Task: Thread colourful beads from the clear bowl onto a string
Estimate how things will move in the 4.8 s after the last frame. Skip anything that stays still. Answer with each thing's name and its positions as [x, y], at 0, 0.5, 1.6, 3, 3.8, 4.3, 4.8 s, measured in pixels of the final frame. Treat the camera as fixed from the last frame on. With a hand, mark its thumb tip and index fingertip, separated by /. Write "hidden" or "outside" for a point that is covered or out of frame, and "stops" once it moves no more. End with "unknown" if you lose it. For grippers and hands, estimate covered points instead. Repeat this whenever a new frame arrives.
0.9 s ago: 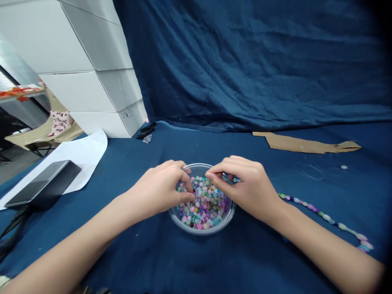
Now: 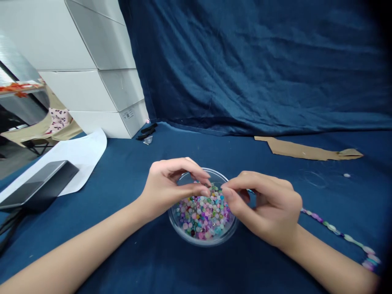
string of colourful beads: [315, 216] [316, 216] [316, 215] [344, 225] [342, 225] [331, 220] [332, 222]
left hand: [211, 195]/[211, 179] [209, 196]/[208, 185] [217, 199]/[214, 190] [221, 179]/[216, 171] [224, 169]/[221, 164] [207, 211]/[204, 204] [216, 192]/[215, 185]
right hand: [226, 190]/[226, 197] [223, 191]/[224, 199] [214, 195]/[215, 203] [227, 175]/[227, 181] [218, 173]/[216, 178] [218, 181]/[217, 187] [226, 174]/[225, 182]

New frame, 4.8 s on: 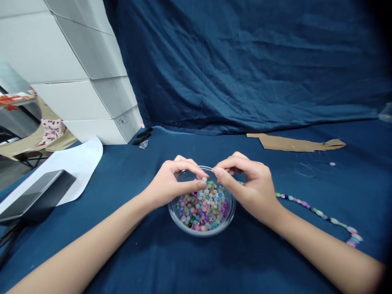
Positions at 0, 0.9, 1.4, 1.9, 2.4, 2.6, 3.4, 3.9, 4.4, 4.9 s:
left hand: [208, 188]/[207, 182] [207, 194]/[206, 187] [207, 195]/[205, 188] [207, 196]/[206, 188] [208, 194]/[207, 186] [206, 192]/[205, 186] [206, 189]/[204, 182] [206, 192]/[202, 186] [205, 190]/[205, 183] [202, 177]/[205, 170]
right hand: [216, 170]/[215, 178] [215, 179]/[216, 188] [215, 179]/[217, 188] [216, 177]/[218, 186] [211, 184]/[212, 194] [209, 185]/[211, 194] [212, 181]/[213, 189] [209, 185]/[211, 193] [207, 183]/[208, 190] [202, 180]/[205, 187]

